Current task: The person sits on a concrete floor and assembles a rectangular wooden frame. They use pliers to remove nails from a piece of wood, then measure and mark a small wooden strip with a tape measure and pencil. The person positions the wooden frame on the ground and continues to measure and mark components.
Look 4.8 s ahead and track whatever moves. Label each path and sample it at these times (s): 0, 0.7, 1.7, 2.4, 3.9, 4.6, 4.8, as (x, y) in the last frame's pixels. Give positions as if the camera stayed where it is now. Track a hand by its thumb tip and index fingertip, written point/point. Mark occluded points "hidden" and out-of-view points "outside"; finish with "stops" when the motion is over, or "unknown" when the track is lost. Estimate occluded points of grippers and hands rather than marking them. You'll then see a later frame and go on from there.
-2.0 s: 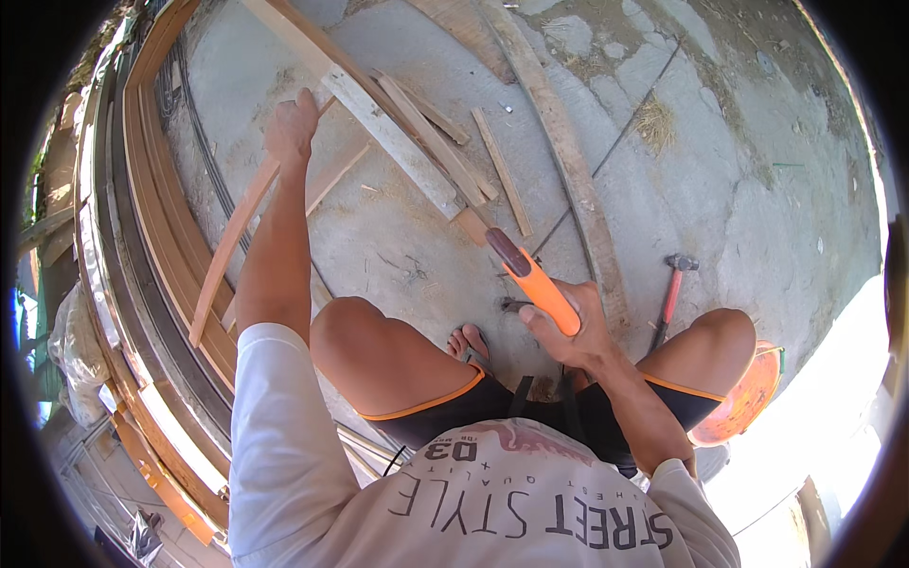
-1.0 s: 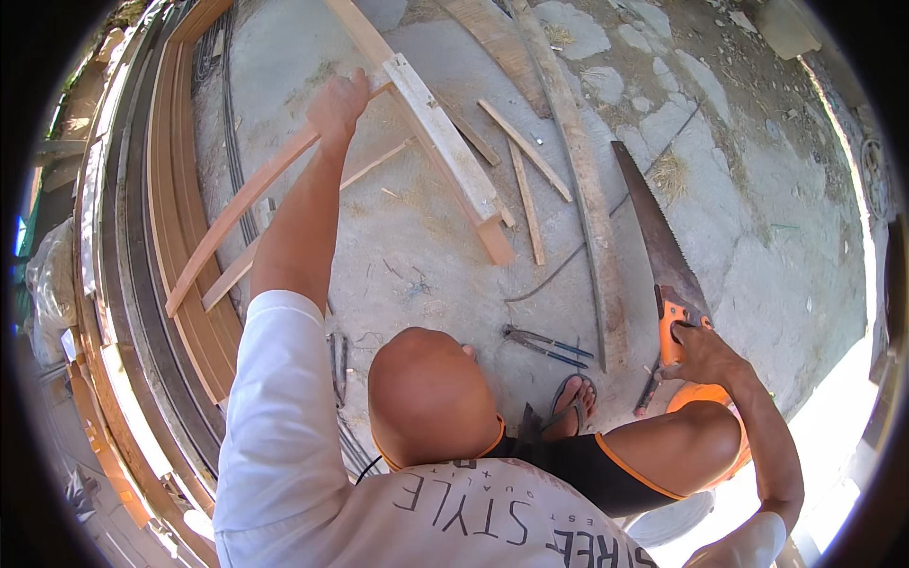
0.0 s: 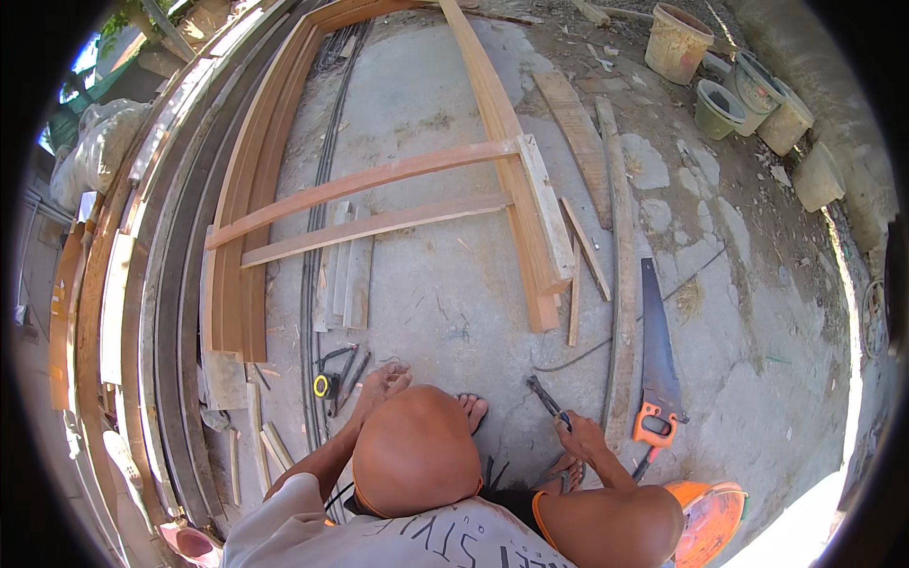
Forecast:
pincers with blue handles: (550, 403) (593, 375) (600, 368) (603, 283) (580, 248) (648, 257) (579, 222)
short whitish wooden strip: (547, 206) (547, 206) (547, 206) (547, 206) (545, 209) (611, 155) (585, 172)
rectangular wooden frame with braces: (362, 180) (362, 180) (368, 180) (381, 181) (373, 184) (380, 183) (363, 183)
left hand: (408, 376)/(406, 369) (399, 247)/(389, 232) (487, 147)/(456, 160) (487, 153)/(457, 171) (491, 145)/(471, 159) (495, 150)/(477, 160) (476, 140)/(467, 132)
right hand: (556, 428)/(567, 421) (591, 401)/(589, 402) (630, 407)/(624, 379) (684, 338)/(644, 291) (661, 235)/(647, 230) (716, 330)/(725, 324) (650, 306)/(640, 327)

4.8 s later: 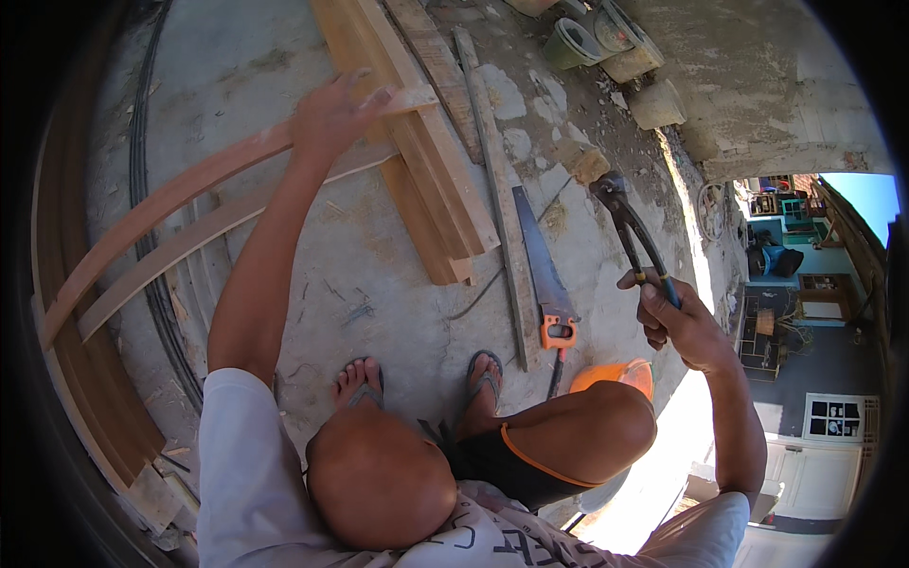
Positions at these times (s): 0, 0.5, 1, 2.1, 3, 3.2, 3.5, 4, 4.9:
pincers with blue handles: (633, 239) (463, 300) (411, 301) (434, 293) (434, 310) (429, 313) (416, 316) (411, 318) (390, 316)
short whitish wooden strip: (582, 162) (336, 242) (325, 262) (375, 252) (344, 269) (328, 283) (330, 278) (335, 275) (315, 274)
left hand: (396, 92)/(366, 79) (331, 258)/(379, 231) (326, 245)/(352, 265) (363, 242)/(368, 273) (358, 245)/(374, 264) (342, 249)/(360, 267) (336, 257)/(356, 273) (339, 258)/(358, 274) (314, 258)/(341, 273)
right hand: (645, 284)/(622, 292) (522, 347)/(492, 348) (447, 332)/(427, 337) (477, 316)/(470, 295) (472, 352)/(449, 356) (469, 346)/(452, 353) (458, 347)/(432, 347) (449, 351)/(448, 364) (419, 344)/(415, 352)

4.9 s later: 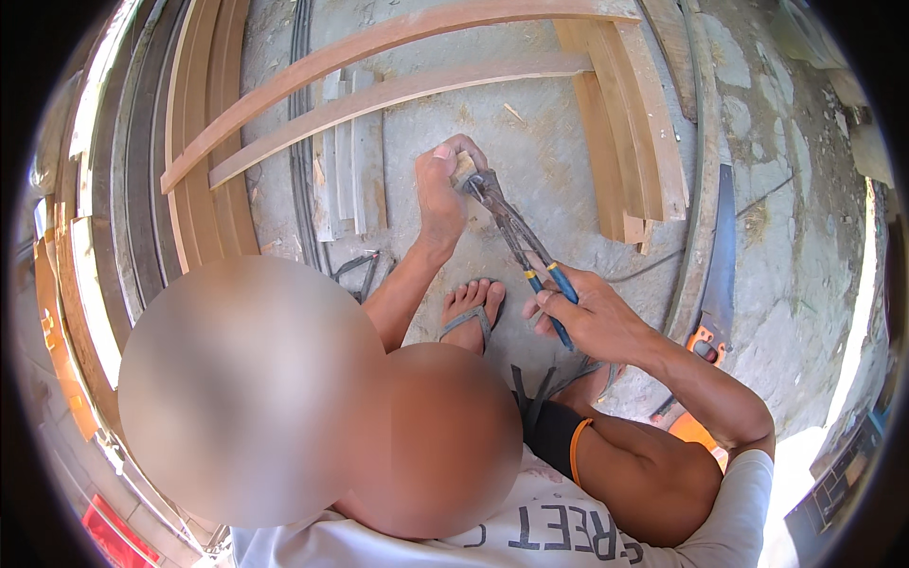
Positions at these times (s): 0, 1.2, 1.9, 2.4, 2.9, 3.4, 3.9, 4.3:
pincers with blue handles: (520, 244) (535, 227) (530, 265) (519, 264) (512, 263) stops
short whitish wooden strip: (464, 173) (466, 180) (437, 191) (434, 186) (424, 189) (429, 191) (418, 184) (419, 187)
left hand: (443, 152)/(479, 177) (431, 138)/(455, 151) (370, 136)/(416, 146) (354, 138)/(399, 146) (343, 142)/(376, 153) (358, 145)/(392, 158) (337, 135)/(366, 148) (339, 134)/(366, 147)
right hand: (538, 290)/(533, 296) (556, 257)/(540, 225) (552, 289)/(536, 271) (531, 289)/(528, 291) (516, 281)/(517, 287) stops

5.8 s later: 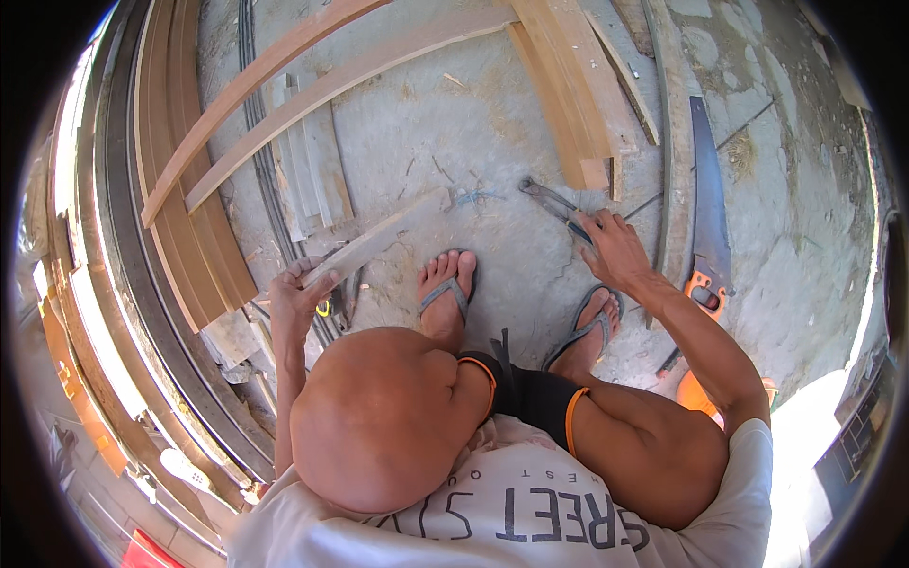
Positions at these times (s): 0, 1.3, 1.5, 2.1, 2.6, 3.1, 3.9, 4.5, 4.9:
short whitish wooden strip: (375, 239) (288, 341) (274, 316) (280, 274) stops
rectangular wooden frame with braces: (305, 31) (305, 31) (305, 31) (305, 31) (305, 31) (305, 31) (304, 54) (288, 60) (305, 49)
left hand: (336, 271)/(325, 259) (298, 391)/(298, 377) (292, 358)/(292, 348) (321, 320)/(306, 311) (324, 318)/(309, 309) (295, 321)/(279, 314) (191, 261)/(190, 285) (187, 269)/(189, 286) (204, 267)/(206, 281)
right hand: (586, 250)/(583, 217) (556, 242)/(554, 229) (577, 242)/(576, 229) (648, 288)/(658, 274) (549, 285)/(562, 272) (530, 233)/(542, 219) (589, 83)/(632, 83) (610, 76)/(654, 74) (668, 66)/(706, 62)

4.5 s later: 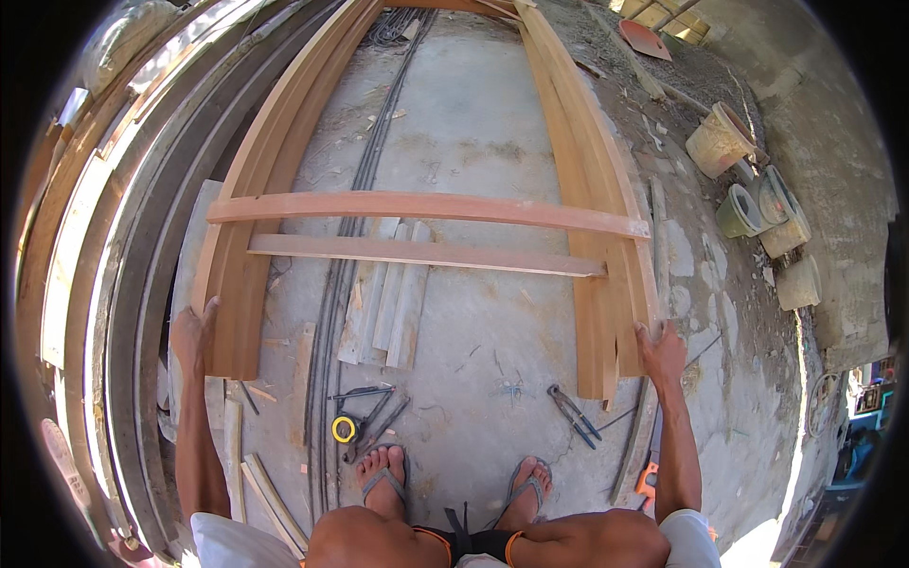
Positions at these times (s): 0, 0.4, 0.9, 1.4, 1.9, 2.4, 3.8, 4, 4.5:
rectangular wooden frame with braces: (433, 206) (451, 209) (434, 213) (426, 213) (452, 245) (435, 248) stops
left hand: (217, 300)/(197, 315) (250, 317)/(230, 328) (228, 308)/(212, 319) (221, 301)/(205, 315) (211, 312)/(182, 316) (260, 433)/(245, 419) (135, 264)/(159, 355) (261, 99)/(238, 152) outside
right hand: (639, 327)/(661, 327) (668, 321)/(689, 317) (647, 331)/(669, 330) (636, 331)/(659, 331) (634, 344)/(650, 341) (653, 391)/(676, 379) (728, 507)/(700, 528) (760, 301)/(737, 339) (685, 51)/(681, 77)

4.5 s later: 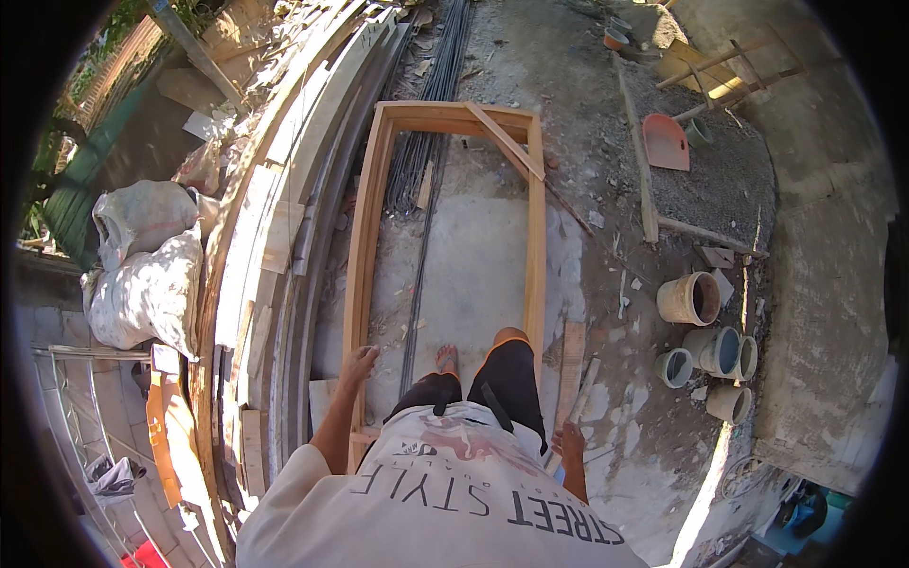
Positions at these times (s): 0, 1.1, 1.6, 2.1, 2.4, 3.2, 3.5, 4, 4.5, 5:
rectangular wooden frame with braces: (426, 412) (426, 412) (431, 233) (432, 229) (432, 226) (437, 228) (429, 228) (432, 279) (435, 448) (435, 448)
left hand: (377, 350)/(374, 351) (370, 223)/(356, 233) (369, 208)/(342, 208) (364, 213)/(353, 217) (369, 211)/(356, 215) (360, 219)/(349, 222) (366, 218)/(354, 221) (370, 210)/(344, 209) (485, 217)/(495, 262) (525, 282)/(523, 311)
right hand: (566, 423)/(563, 423) (552, 162)/(556, 172) (510, 153)/(526, 156) (511, 150)/(521, 162) (515, 150)/(525, 163) (512, 153)/(523, 167) (514, 153)/(523, 166) (518, 156)/(528, 169) (520, 186)/(526, 182) (555, 170)/(567, 181)

